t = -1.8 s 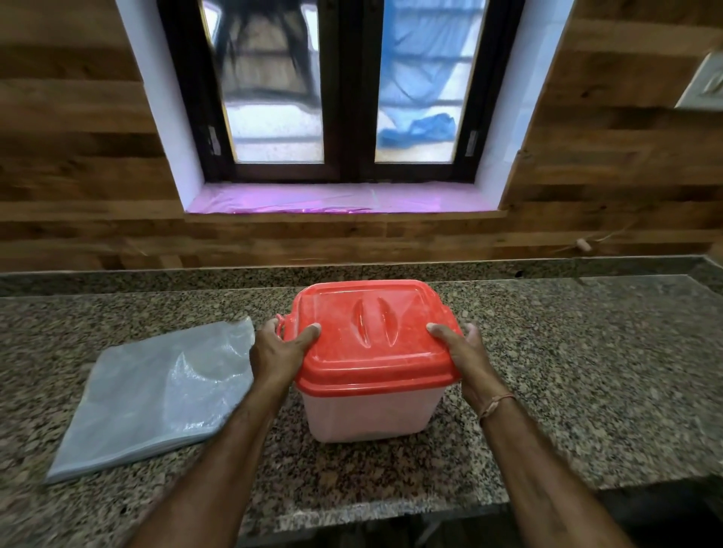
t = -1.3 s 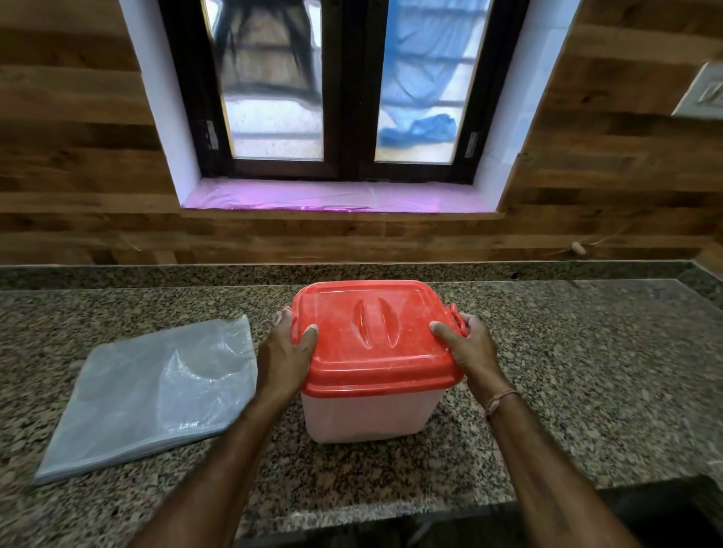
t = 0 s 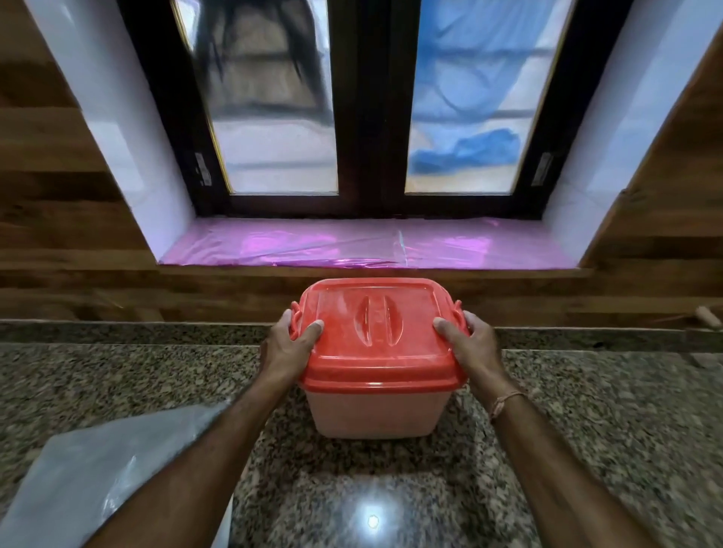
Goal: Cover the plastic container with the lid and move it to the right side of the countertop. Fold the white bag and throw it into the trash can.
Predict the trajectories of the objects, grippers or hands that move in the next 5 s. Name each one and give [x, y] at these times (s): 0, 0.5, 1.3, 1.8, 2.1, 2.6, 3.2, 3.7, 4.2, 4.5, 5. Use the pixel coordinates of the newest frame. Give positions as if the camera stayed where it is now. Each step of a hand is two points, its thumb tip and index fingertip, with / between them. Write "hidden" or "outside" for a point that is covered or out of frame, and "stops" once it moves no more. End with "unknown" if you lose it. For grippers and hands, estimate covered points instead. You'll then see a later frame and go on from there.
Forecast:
plastic container with red lid: [377, 356] [377, 351] [390, 343] stops
white plastic bag: [107, 480] [107, 480] outside outside outside outside outside outside [153, 443] [147, 513] [164, 541]
left hand: [325, 314]/[304, 308] [300, 340]/[274, 330] outside/[45, 540] outside/[91, 493] outside/[68, 493] outside/[45, 472] [83, 502]/[78, 504] [68, 544]/outside [13, 433]/[30, 450] outside outside/[99, 532]
right hand: [436, 318]/[441, 314] [432, 331]/[469, 309] outside [194, 437]/[196, 457] [227, 440]/[221, 451] [198, 500]/[215, 509] outside outside [175, 431]/[176, 451] [189, 546]/outside outside

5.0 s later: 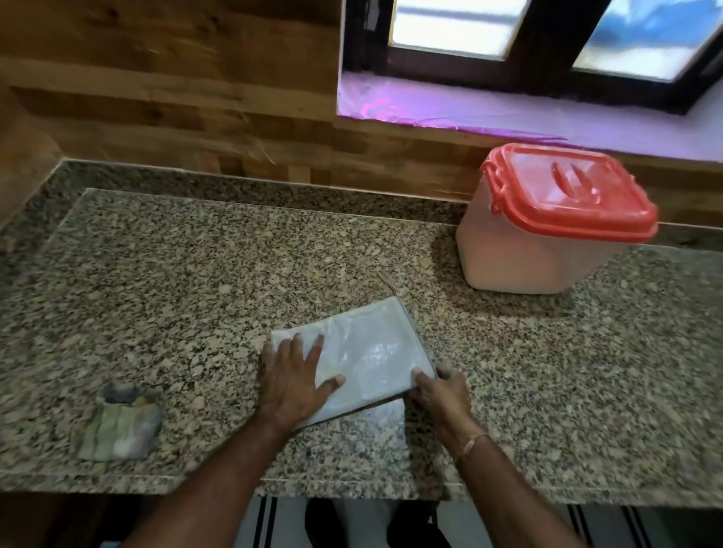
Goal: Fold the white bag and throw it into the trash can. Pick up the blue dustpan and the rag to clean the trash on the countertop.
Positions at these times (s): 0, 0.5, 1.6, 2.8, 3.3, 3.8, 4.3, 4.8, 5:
white plastic bag: [352, 359] [372, 360] [339, 353] outside outside outside outside outside outside
blue dustpan: outside outside outside outside outside outside [188, 524] outside outside
left hand: [342, 378]/[316, 346] [348, 345]/[325, 338] [364, 400]/[369, 418] outside outside outside outside outside outside
right hand: [411, 374]/[422, 370] [396, 373]/[390, 366] [443, 345]/[426, 374] outside outside outside outside/[217, 547] outside outside

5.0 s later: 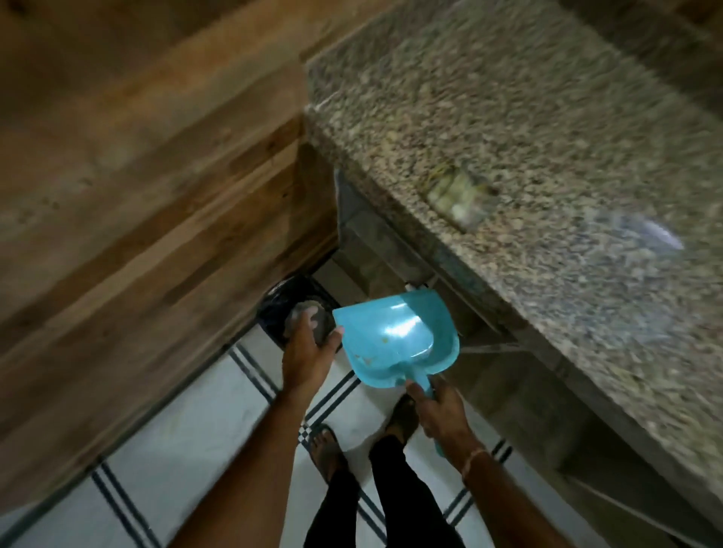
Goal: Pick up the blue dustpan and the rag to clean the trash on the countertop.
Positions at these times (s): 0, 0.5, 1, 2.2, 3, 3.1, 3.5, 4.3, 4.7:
blue dustpan: [398, 338] [465, 339] [483, 337] [614, 470] [633, 478] [637, 479] [640, 477] [681, 517] outside
small greenish rag: [459, 198] [459, 198] [482, 210] [636, 301] [676, 290] [716, 381] outside outside outside
left hand: [341, 330]/[317, 311] [462, 272]/[426, 234] [486, 222]/[483, 191] [634, 315]/[634, 295] [675, 301]/[663, 279] [703, 372]/[717, 370] [712, 290]/outside outside outside
right hand: [407, 379]/[411, 384] [469, 373]/[466, 377] [478, 371]/[473, 378] [579, 513]/[568, 505] [617, 524]/[600, 517] [618, 518]/[599, 512] [627, 520]/[595, 515] outside outside

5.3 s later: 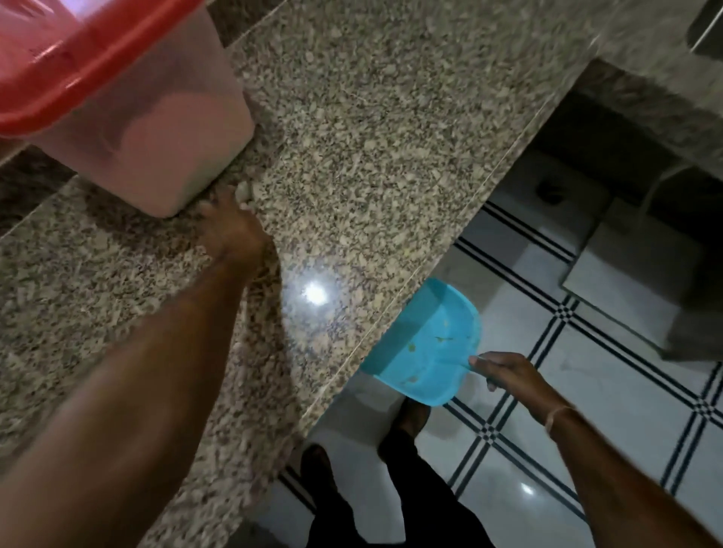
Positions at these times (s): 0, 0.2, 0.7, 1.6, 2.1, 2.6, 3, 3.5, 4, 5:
blue dustpan: [427, 342] [438, 325] [459, 298] [479, 267] [483, 265] [451, 309] [419, 356] [400, 388] [388, 406] [391, 409]
small greenish rag: [241, 194] [371, 223] [397, 182] [398, 84] [466, 121] [409, 256] [360, 301] [341, 333] [274, 351] [161, 518]
left hand: [242, 203]/[227, 196] [376, 227]/[370, 216] [401, 173]/[391, 178] [392, 67]/[389, 84] [475, 102]/[463, 115] [406, 266]/[418, 255] [357, 297]/[364, 291] [332, 331]/[346, 328] [264, 345]/[270, 344] [162, 542]/[153, 543]
right hand: [469, 359]/[473, 376] [482, 335]/[485, 353] [504, 316]/[504, 325] [511, 282]/[507, 296] [519, 283]/[513, 296] [495, 330]/[492, 340] [468, 377]/[470, 391] [446, 415]/[441, 424] [433, 432]/[437, 448] [438, 401]/[446, 415]

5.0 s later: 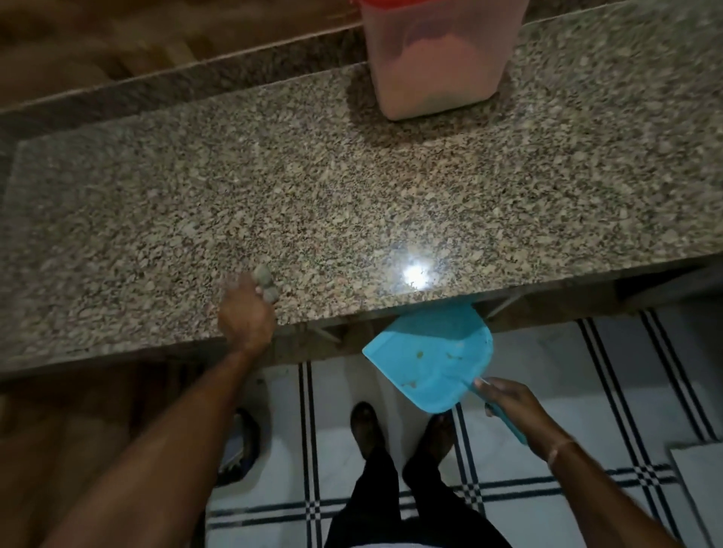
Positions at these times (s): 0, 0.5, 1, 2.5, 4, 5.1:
blue dustpan: [432, 355] [442, 354] [419, 356] [420, 350] [190, 454] [200, 450]
small greenish rag: [264, 282] [433, 264] [437, 286] [401, 291] [162, 503] [188, 486]
left hand: [257, 294]/[252, 291] [420, 262]/[419, 263] [434, 299]/[429, 282] [398, 291]/[395, 299] [161, 501]/[165, 507] [185, 482]/[191, 488]
right hand: [472, 380]/[470, 393] [472, 380]/[467, 389] [459, 385]/[452, 391] [453, 379]/[450, 384] [196, 459]/[202, 460] [227, 453]/[231, 437]

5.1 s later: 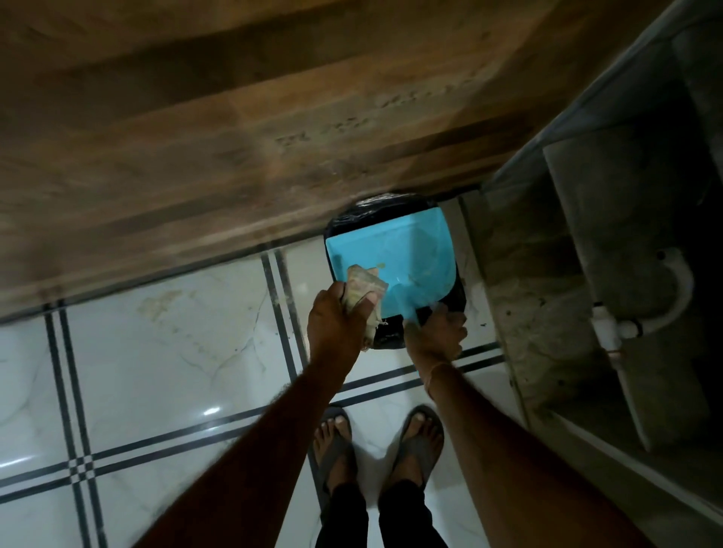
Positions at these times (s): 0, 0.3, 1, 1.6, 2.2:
blue dustpan: [393, 260] [409, 272] stops
small greenish rag: [364, 296] [374, 303] outside hidden hidden
left hand: [373, 293]/[358, 297] [386, 311]/[367, 294] unknown
right hand: [403, 321]/[423, 313] [384, 288]/[377, 286] outside unknown

